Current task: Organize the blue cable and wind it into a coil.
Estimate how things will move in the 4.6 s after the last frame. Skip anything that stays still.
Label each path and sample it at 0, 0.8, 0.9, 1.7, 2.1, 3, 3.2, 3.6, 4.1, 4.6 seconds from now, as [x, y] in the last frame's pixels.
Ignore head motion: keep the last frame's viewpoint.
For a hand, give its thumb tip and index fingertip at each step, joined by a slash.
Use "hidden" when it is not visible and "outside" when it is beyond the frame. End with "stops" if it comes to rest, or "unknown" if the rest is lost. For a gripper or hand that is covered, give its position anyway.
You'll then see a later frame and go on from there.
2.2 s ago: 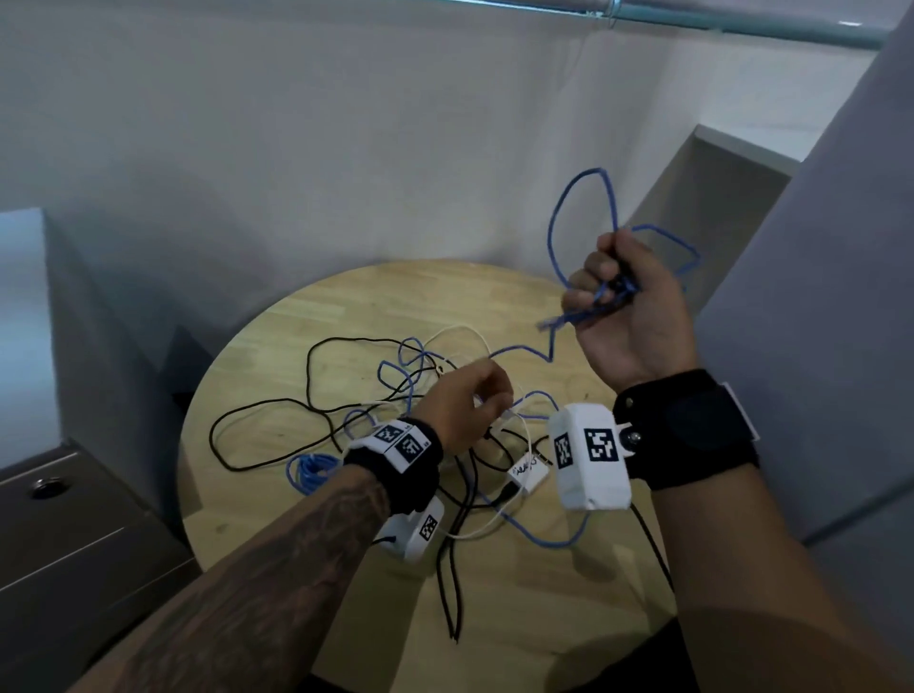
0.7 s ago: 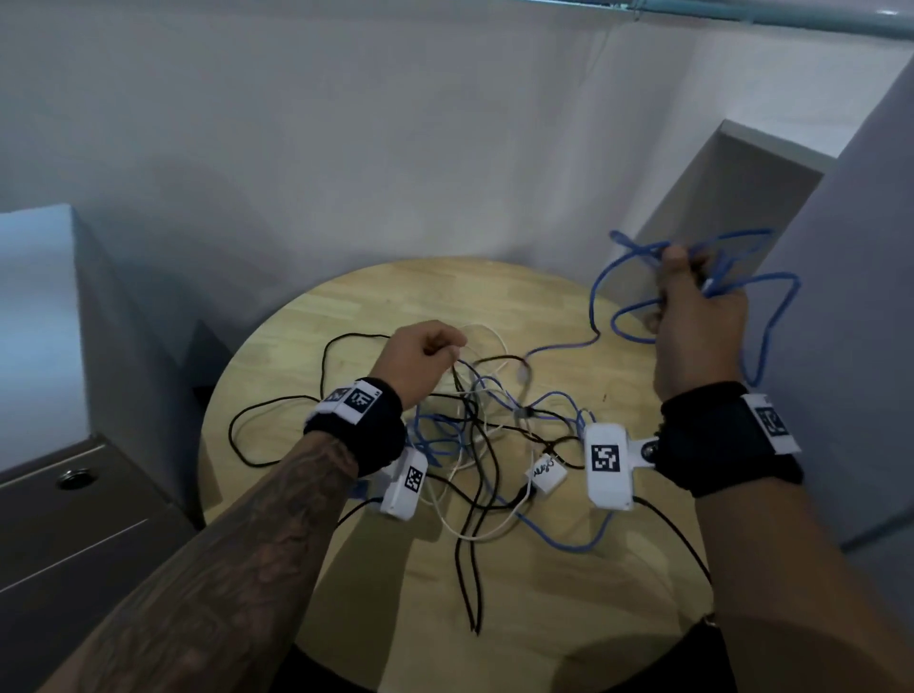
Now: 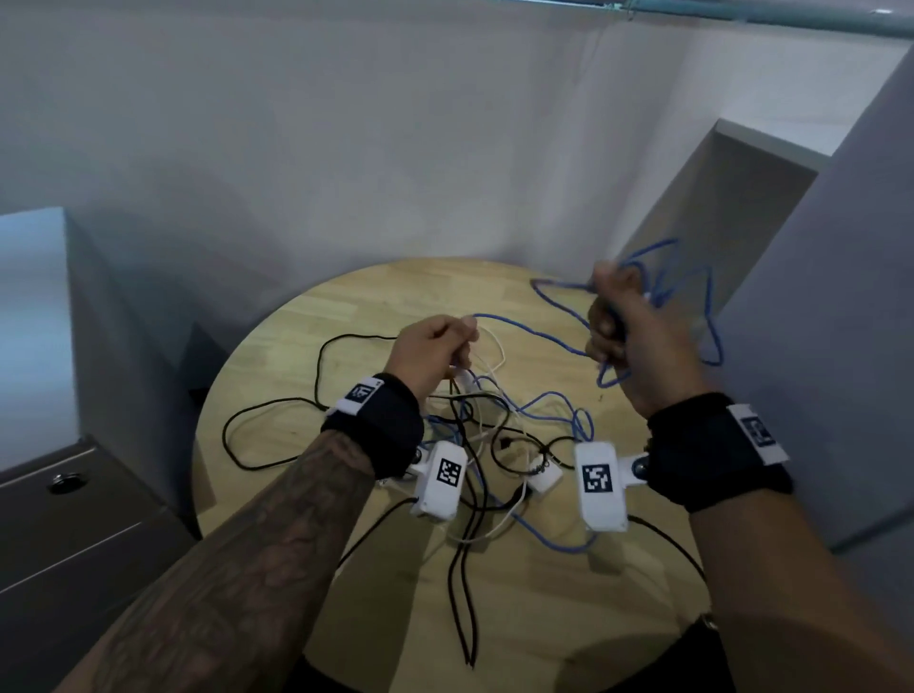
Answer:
blue network cable: [638, 300] [534, 435] [536, 436] [483, 403] [456, 406] [487, 370] [480, 368] [424, 367] [483, 369] [423, 361]
left hand: [470, 320]/[475, 342] [406, 342]/[427, 360] [413, 346]/[433, 366] [449, 354]/[469, 354] [429, 340]/[447, 332] [472, 360]/[490, 385] [471, 368]/[492, 380] [406, 327]/[418, 317] [472, 369]/[496, 391] [404, 331]/[417, 325]
right hand: [599, 268]/[607, 295] [544, 364]/[600, 407] [556, 349]/[571, 409] [496, 364]/[481, 370] [442, 437]/[432, 420] [490, 362]/[497, 368] [503, 356]/[496, 354] [448, 414]/[457, 437] [504, 339]/[502, 332] [450, 418]/[462, 439]

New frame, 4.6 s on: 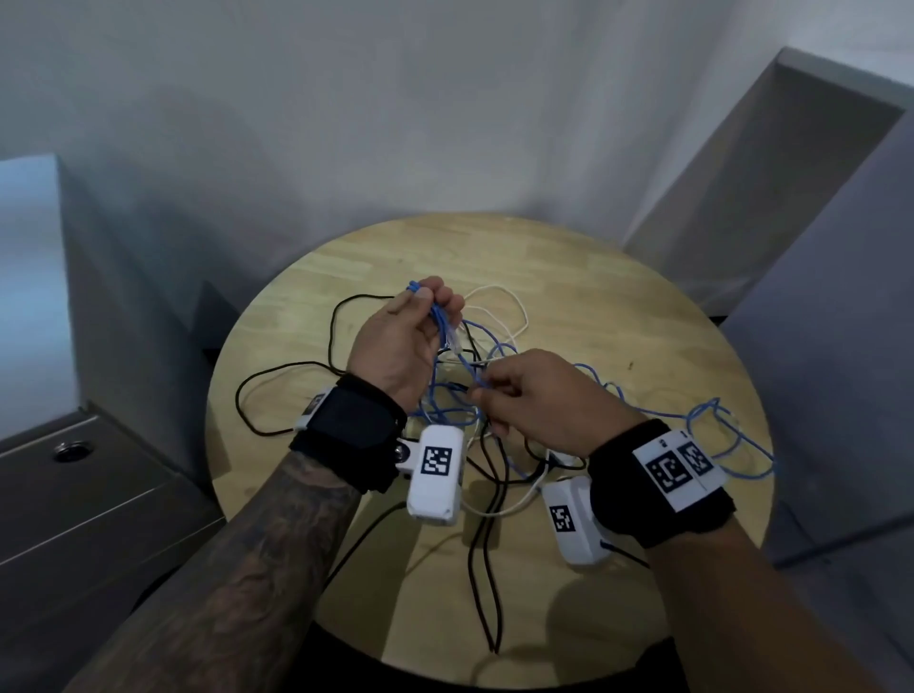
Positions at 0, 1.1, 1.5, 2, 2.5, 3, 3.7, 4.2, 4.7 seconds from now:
blue network cable: [446, 326] [419, 307] [511, 345] [434, 299] [501, 341] [463, 290] [502, 358] [417, 299] [511, 359]
left hand: [424, 293]/[439, 286] [408, 283]/[422, 278] [508, 317]/[532, 351] [407, 263]/[423, 256] [501, 309]/[516, 339] [435, 263]/[458, 258] [499, 317]/[506, 361] [390, 280]/[405, 274] [508, 339]/[510, 380]
right hand: [475, 389]/[488, 411] [479, 386]/[507, 410] [540, 291]/[533, 306] [473, 362]/[474, 385] [517, 288]/[513, 294] [485, 328]/[474, 349] [511, 326]/[508, 333] [488, 384]/[471, 391] [513, 354]/[521, 350]

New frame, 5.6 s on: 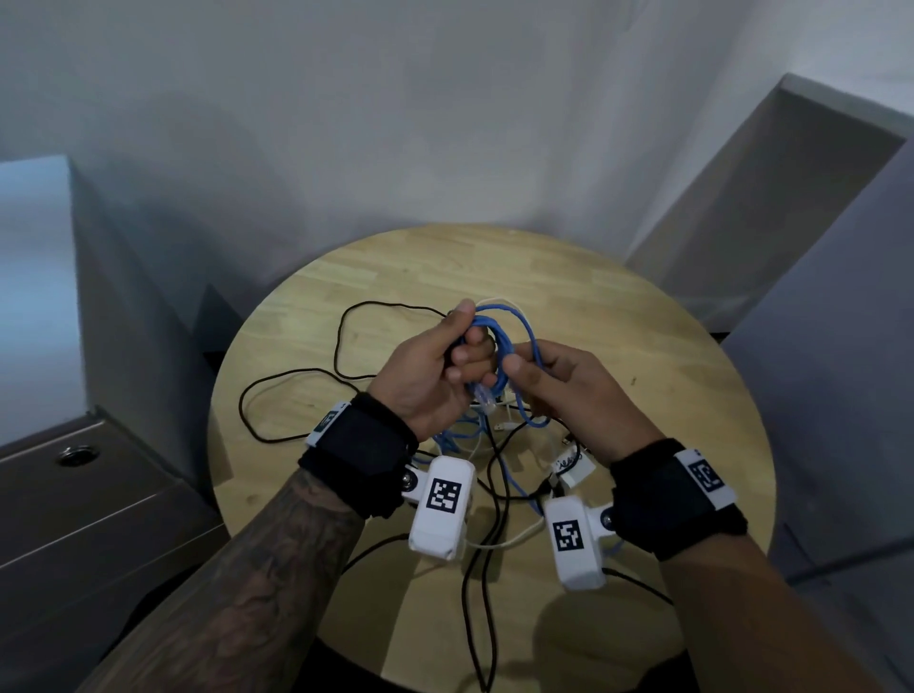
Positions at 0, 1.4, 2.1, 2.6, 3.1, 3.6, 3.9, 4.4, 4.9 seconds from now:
blue network cable: [500, 354] [500, 349] [505, 362] [505, 356] [516, 378] [517, 391] [489, 348] [505, 358] [511, 359]
left hand: [466, 303]/[473, 340] [476, 308]/[484, 338] [493, 318]/[495, 351] [532, 352]/[501, 366] [532, 363]/[513, 381] [527, 369]/[532, 379] [472, 310]/[498, 321] [492, 321]/[519, 335] [492, 321]/[525, 331]
right hand: [508, 360]/[501, 368] [529, 329]/[530, 310] [533, 332]/[529, 324] [541, 342]/[533, 330] [575, 305]/[560, 311] [674, 270]/[670, 268] [555, 368]/[550, 333] [533, 354]/[520, 357] [543, 343]/[546, 337]

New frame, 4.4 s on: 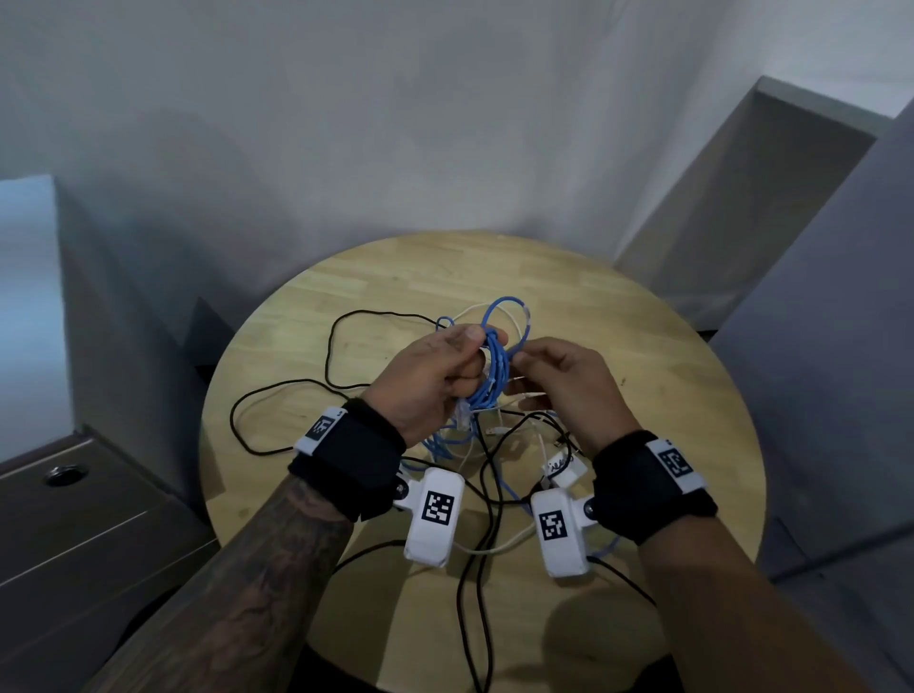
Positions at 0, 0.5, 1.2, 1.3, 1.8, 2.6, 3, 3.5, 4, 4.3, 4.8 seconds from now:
blue network cable: [493, 363] [499, 364] [492, 363] [486, 360] [496, 368] [510, 403] [474, 380] [473, 389] [433, 432] [338, 470] [317, 477]
blue network cable: [451, 436] [451, 436] [451, 436] [451, 436] [451, 436] [451, 436] [451, 436] [451, 436] [451, 436] [451, 436] [478, 372]
tangle of black and white cables: [486, 440] [486, 440] [486, 440] [486, 440] [486, 440] [486, 440] [486, 440] [486, 440] [486, 440] [486, 440] [471, 397]
left hand: [478, 328]/[506, 340] [478, 327]/[512, 336] [476, 330]/[503, 333] [476, 327]/[502, 328] [512, 360]/[513, 345] [517, 359]/[521, 386] [466, 321]/[492, 343] [476, 336]/[485, 336] [425, 387]/[422, 392] [341, 423]/[339, 435] [302, 447]/[292, 457]
right hand: [521, 359]/[509, 362] [530, 347]/[533, 342] [506, 349]/[500, 336] [488, 348]/[497, 318] [522, 322]/[531, 338] [585, 297]/[565, 299] [533, 358]/[531, 353] [467, 389]/[459, 390] [470, 389]/[461, 396] [380, 438]/[384, 417] [440, 434]/[442, 418]

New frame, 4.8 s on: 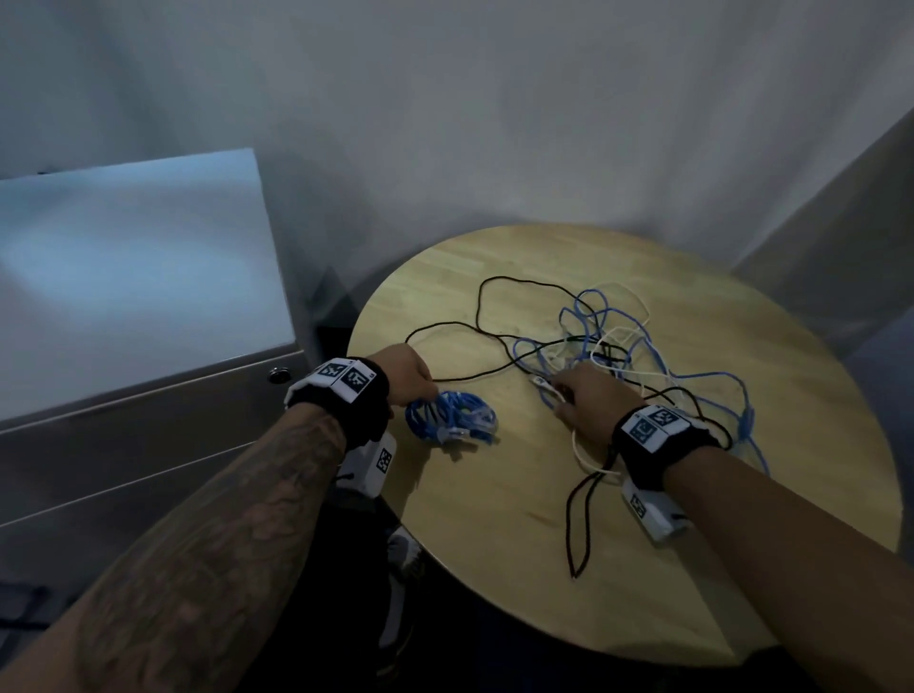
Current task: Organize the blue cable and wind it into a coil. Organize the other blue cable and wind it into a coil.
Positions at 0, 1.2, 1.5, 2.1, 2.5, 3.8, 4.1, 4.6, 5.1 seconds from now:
blue network cable: [454, 416] [446, 389] stops
blue network cable: [600, 350] [655, 285] [686, 264] [716, 256] [828, 214] [726, 304] [816, 282] [635, 398] [666, 435]
tangle of black and white cables: [586, 374] [628, 380] [636, 381] [636, 381] [636, 381] [636, 381] [636, 381] [624, 353] [638, 319]
left hand: [435, 392]/[423, 400] [620, 342]/[611, 341] [634, 289]/[588, 235] [690, 267]/[688, 275] [674, 324]/[698, 294] [690, 322]/[675, 305] [616, 286]/[626, 305] [560, 312]/[562, 320] [575, 311]/[602, 299]
right hand: [552, 404]/[553, 391] [702, 226]/[684, 230] [753, 207]/[742, 219] [642, 322]/[644, 283] [793, 183]/[782, 191] [704, 314]/[700, 330] [789, 267]/[799, 306] [611, 406]/[621, 439] [699, 420]/[744, 420]

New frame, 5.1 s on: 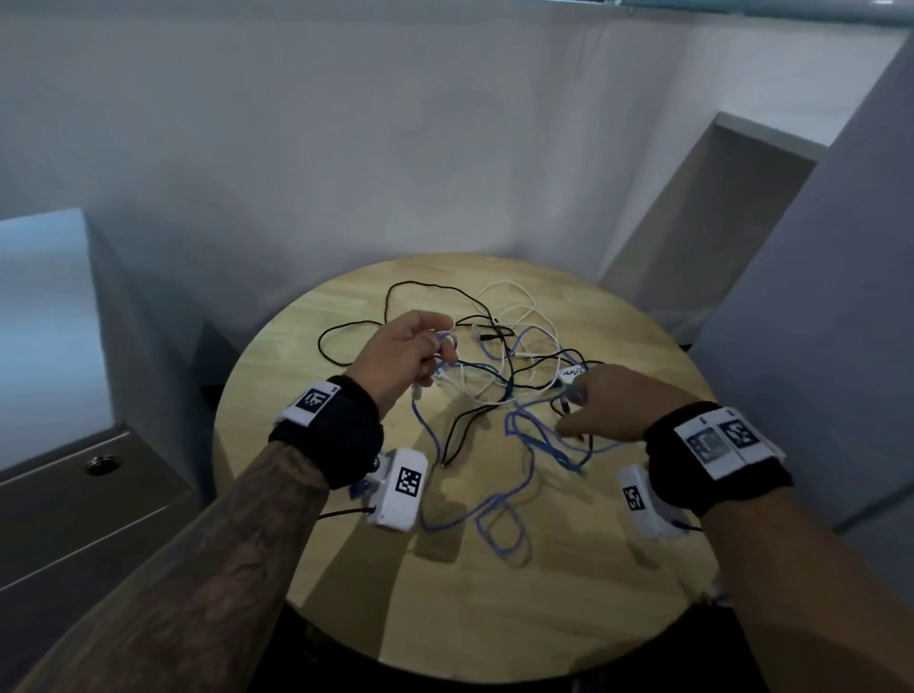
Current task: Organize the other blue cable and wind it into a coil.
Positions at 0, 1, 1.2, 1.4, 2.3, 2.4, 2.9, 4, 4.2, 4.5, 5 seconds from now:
blue network cable: [514, 450] [471, 419] [454, 406] [480, 379] [463, 373] [475, 379] [445, 363] [423, 343] [423, 335] [437, 350] [495, 385]
left hand: [427, 344]/[450, 329] [444, 346]/[457, 338] [439, 343]/[454, 337] [466, 358]/[481, 370] [453, 356]/[464, 366] [468, 363]/[486, 384] [427, 329]/[444, 325] [390, 312]/[395, 325] [393, 311]/[405, 305] [432, 331]/[448, 339] [486, 365]/[487, 395]
right hand: [552, 428]/[590, 421] [464, 413]/[447, 411] [453, 420]/[460, 439] [477, 383]/[473, 392] [479, 382]/[481, 399] [492, 363]/[493, 378] [463, 414]/[451, 425] [532, 371]/[531, 394] [497, 403]/[510, 440] [468, 412]/[491, 436] [508, 354]/[504, 365]

